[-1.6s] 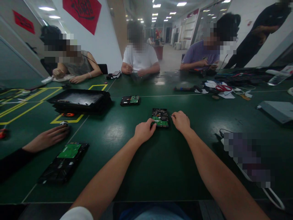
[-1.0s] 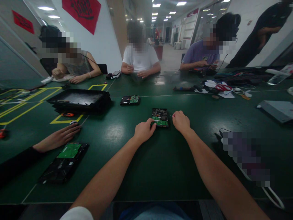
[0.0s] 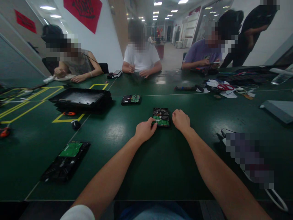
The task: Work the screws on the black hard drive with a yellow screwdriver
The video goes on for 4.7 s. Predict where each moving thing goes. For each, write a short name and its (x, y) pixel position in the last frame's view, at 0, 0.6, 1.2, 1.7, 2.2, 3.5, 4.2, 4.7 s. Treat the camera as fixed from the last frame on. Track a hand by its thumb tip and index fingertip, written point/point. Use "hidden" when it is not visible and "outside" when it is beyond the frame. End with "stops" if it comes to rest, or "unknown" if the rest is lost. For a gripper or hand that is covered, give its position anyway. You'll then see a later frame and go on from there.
black hard drive with green circuit board: (161, 117) (161, 117) (161, 117) (161, 117) (162, 118) (155, 117) (158, 122) (159, 126)
left hand: (156, 123)/(155, 120) (156, 124)/(155, 120) (156, 124)/(155, 121) (157, 123)/(155, 120) (157, 124)/(155, 120) (152, 127)/(149, 116) (155, 133)/(152, 119) (151, 133)/(153, 120)
right hand: (174, 114)/(174, 114) (180, 116)/(179, 115) (178, 116)/(178, 115) (178, 114)/(178, 115) (180, 115)/(180, 116) stops

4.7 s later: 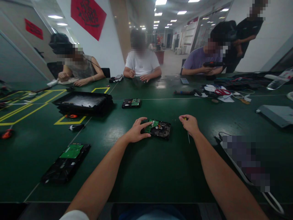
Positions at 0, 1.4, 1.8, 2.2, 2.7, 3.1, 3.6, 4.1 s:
black hard drive with green circuit board: (158, 129) (159, 128) (162, 132) (165, 137) (164, 137) (165, 137) (164, 138) (167, 137)
yellow and black screwdriver: (187, 125) (179, 129) (178, 129) (177, 129) (176, 131) (176, 131) (177, 131) (182, 126)
left hand: (150, 136)/(153, 122) (156, 137)/(154, 121) (157, 141)/(159, 126) (159, 146)/(163, 130) (160, 145)/(162, 130) (160, 146)/(164, 131) stops
right hand: (179, 117)/(179, 117) (168, 121)/(168, 122) unknown

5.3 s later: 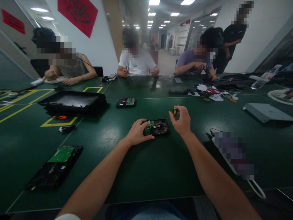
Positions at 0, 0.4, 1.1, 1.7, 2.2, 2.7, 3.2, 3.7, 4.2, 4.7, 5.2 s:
yellow and black screwdriver: (175, 114) (175, 112) (175, 112) (169, 113) (168, 114) stops
right hand: (171, 113)/(174, 106) (173, 112)/(177, 104) (170, 113)/(179, 102) (168, 114)/(172, 104) (165, 115)/(171, 104) stops

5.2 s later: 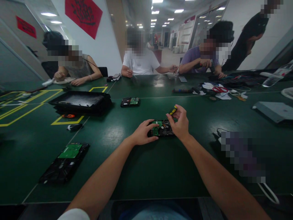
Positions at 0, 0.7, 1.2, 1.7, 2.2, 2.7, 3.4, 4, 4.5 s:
left hand: (157, 139)/(159, 125) (157, 139)/(159, 125) (158, 139)/(159, 125) (157, 139)/(159, 125) (157, 139)/(159, 123) (156, 139)/(155, 121) stops

